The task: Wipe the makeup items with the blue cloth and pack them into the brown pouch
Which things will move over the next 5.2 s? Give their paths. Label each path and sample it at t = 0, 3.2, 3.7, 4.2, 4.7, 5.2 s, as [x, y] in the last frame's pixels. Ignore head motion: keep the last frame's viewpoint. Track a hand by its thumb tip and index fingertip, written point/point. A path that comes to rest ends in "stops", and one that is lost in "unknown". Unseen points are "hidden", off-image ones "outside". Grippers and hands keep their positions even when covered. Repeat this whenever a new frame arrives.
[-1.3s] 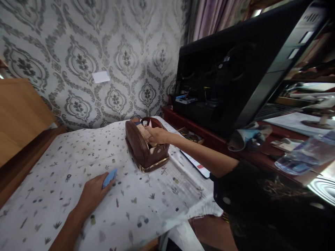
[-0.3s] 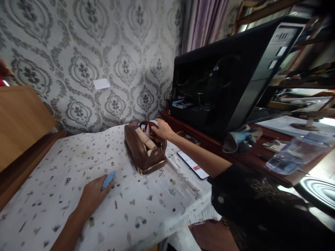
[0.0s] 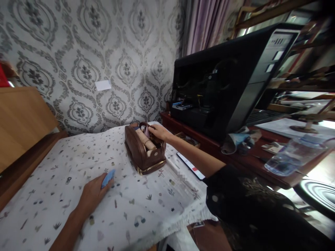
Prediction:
blue cloth: [108, 178] hidden [83, 183] stops
right hand: [148, 129]/[148, 132] [140, 124]/[137, 117] [140, 124]/[138, 117] [139, 118]/[138, 115] [143, 126]/[140, 124] [159, 135]/[153, 132]

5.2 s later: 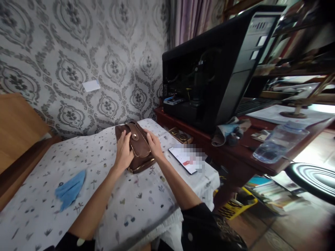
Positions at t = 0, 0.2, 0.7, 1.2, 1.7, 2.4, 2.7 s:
right hand: [147, 133]/[141, 130] [153, 139]/[148, 133] [147, 144]/[146, 134] stops

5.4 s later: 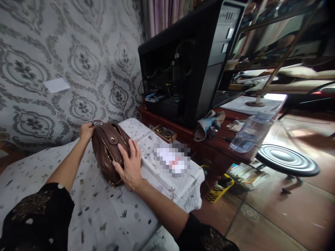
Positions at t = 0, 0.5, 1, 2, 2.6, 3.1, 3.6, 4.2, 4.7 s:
left hand: [97, 126]/[96, 129] [98, 123]/[98, 124] [112, 122]/[109, 122] [104, 118]/[102, 121] unknown

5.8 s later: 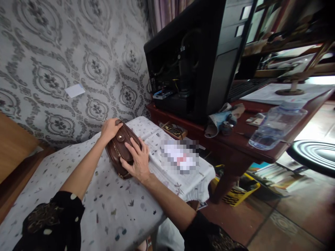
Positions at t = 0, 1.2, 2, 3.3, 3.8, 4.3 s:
left hand: [121, 124]/[120, 125] [122, 122]/[117, 127] [107, 131]/[106, 133] [122, 129]/[122, 129] [125, 127]/[123, 128] [124, 127]/[122, 128]
right hand: [122, 158]/[124, 144] [120, 159]/[123, 145] [122, 158]/[124, 144] [122, 158]/[127, 144] [123, 158]/[124, 147] [133, 149]/[130, 139]

